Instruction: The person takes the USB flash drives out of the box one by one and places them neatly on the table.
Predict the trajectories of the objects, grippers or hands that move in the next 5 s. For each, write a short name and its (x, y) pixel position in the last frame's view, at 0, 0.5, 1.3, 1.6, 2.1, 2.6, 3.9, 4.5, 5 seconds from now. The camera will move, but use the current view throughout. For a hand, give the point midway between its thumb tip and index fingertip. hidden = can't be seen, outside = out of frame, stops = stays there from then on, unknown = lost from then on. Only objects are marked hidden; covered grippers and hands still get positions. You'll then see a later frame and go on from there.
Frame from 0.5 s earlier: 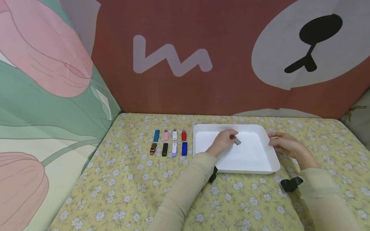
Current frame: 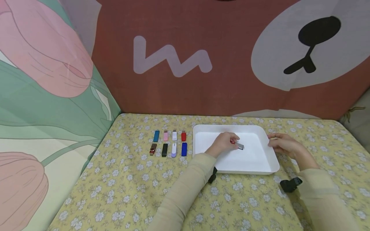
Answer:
red and silver swivel USB flash drive: (238, 145) (239, 145) (238, 139) (237, 136) (235, 131) (226, 134) (208, 138) (205, 140) (197, 141)
left hand: (241, 144) (241, 146) (240, 141) (241, 139) (239, 134) (231, 138) (212, 139) (207, 137) (200, 138)

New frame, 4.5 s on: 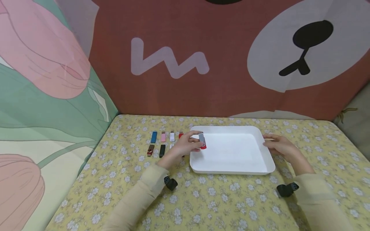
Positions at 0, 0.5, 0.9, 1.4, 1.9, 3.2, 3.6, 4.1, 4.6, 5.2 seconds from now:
red and silver swivel USB flash drive: (202, 141) (195, 142) (188, 144) (184, 151) (183, 159) (181, 164) (181, 166) stops
white rectangular plastic tray: (231, 150) (231, 150) (232, 149) (234, 148) (238, 146) stops
left hand: (205, 138) (197, 139) (190, 140) (186, 147) (185, 155) (184, 162) (184, 163) stops
right hand: (264, 139) (265, 138) (265, 138) (268, 137) (272, 136) stops

